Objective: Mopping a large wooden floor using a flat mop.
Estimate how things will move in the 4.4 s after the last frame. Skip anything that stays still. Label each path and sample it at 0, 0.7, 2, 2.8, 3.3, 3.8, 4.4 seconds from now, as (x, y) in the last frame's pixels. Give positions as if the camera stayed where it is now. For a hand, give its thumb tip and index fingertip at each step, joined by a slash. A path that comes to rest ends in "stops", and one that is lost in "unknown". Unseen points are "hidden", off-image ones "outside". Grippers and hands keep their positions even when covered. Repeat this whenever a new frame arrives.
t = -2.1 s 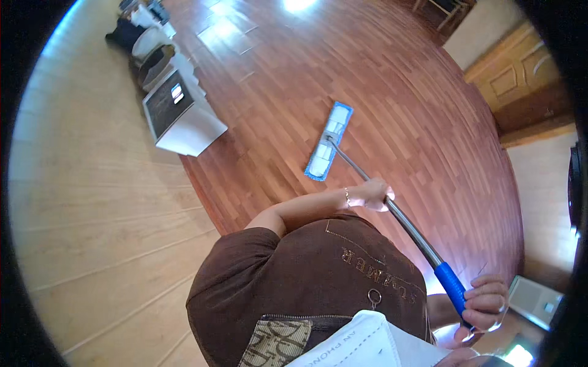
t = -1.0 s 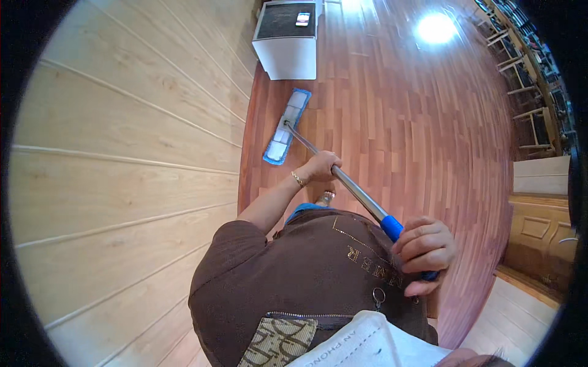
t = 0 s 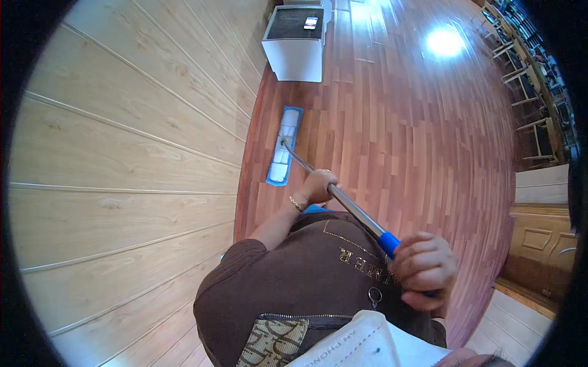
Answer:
blue flat mop with metal handle: (306, 166) (292, 172) (359, 155) (371, 152) (392, 155) (437, 217) (392, 316)
left hand: (340, 189)/(332, 189) (329, 185)/(318, 186) (369, 183)/(358, 177) (334, 256)/(324, 237) (315, 212)/(305, 179) (388, 156)/(407, 136) (424, 270)/(439, 270)
right hand: (398, 299)/(410, 286) (416, 273)/(416, 260) (370, 317)/(370, 300) (331, 172)/(333, 166) (344, 164)/(346, 161) (391, 189)/(394, 192) (373, 272)/(377, 274)

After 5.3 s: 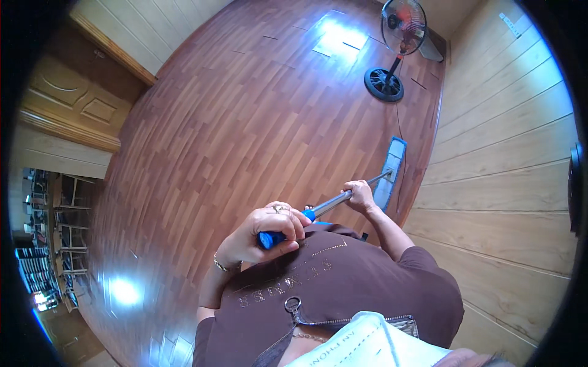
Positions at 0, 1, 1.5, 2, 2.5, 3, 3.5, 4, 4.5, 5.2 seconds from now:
blue flat mop with metal handle: (369, 182) (226, 212) (209, 244) (192, 172) (233, 117) (273, 85) (241, 69) (183, 108) (156, 142) (175, 169)
left hand: (299, 246)/(289, 243) (294, 324)/(276, 329) (299, 349)/(271, 354) (221, 286)/(197, 279) (204, 182)/(196, 174) (213, 121)/(208, 117) (216, 89)/(211, 85) (202, 90)/(187, 99) (195, 89)/(179, 87) (213, 144)/(211, 150)
right hand: (342, 192)/(346, 193) (251, 227)/(246, 227) (239, 272)/(231, 273) (215, 206)/(210, 205) (251, 135)/(250, 131) (282, 110)/(280, 108) (254, 91)/(252, 89) (219, 138)/(214, 140) (182, 65)/(169, 72) (190, 73)/(179, 69)

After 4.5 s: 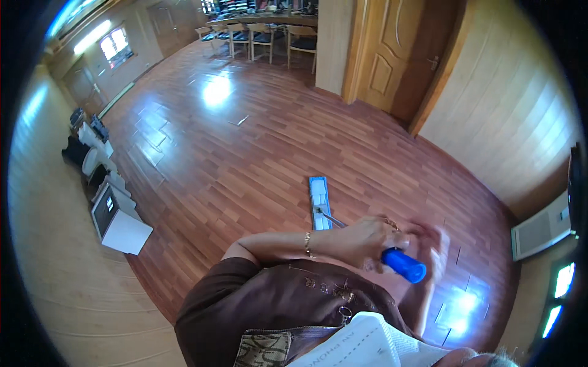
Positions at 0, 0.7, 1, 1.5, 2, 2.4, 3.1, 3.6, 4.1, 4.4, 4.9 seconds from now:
blue flat mop with metal handle: (340, 224) (316, 227) (272, 238) (204, 275) (197, 310) (217, 290) (324, 238) (316, 228) (250, 214) (217, 238) (198, 299)
left hand: (390, 267)/(394, 251) (344, 244)/(339, 243) (311, 247)/(303, 248) (242, 266)/(239, 267) (226, 294)/(225, 295) (256, 278)/(254, 278) (352, 269)/(348, 265) (352, 262)/(347, 256) (291, 228)/(286, 225) (255, 241)/(249, 241) (231, 284)/(229, 284)
right hand: (418, 250)/(415, 224) (386, 318)/(401, 290) (381, 315)/(375, 282) (272, 275)/(274, 267) (235, 266)/(233, 268) (297, 255)/(289, 255) (389, 340)/(401, 327) (386, 341)/(392, 316) (306, 273)/(309, 271) (281, 282)/(280, 277) (267, 306)/(266, 297)

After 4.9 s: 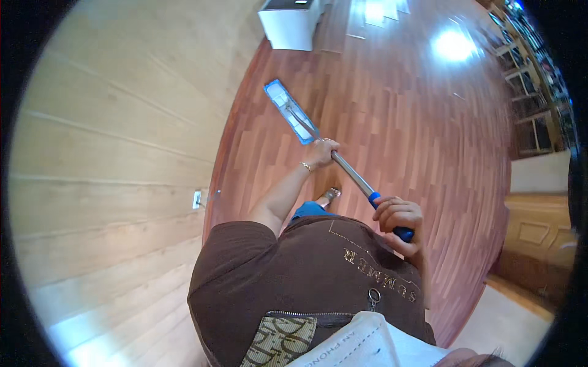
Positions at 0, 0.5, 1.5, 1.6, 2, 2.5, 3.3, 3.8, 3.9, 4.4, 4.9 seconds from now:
blue flat mop with metal handle: (315, 137) (280, 202) (330, 146) (343, 132) (380, 120) (430, 146) (428, 174) (438, 177) (439, 183) (444, 210) (443, 246)
left hand: (334, 156)/(333, 154) (325, 201)/(320, 200) (331, 141)/(329, 135) (334, 130)/(336, 115) (282, 86)/(274, 27) outside unknown
right hand: (385, 239)/(390, 231) (459, 285)/(428, 265) (359, 232)/(366, 231) (345, 199)/(353, 203) (351, 145)/(358, 146) (376, 123)/(384, 130) (392, 159)/(399, 160) (410, 153)/(412, 155) (413, 156)/(416, 159) (414, 175)/(418, 180) (422, 223)/(423, 226)

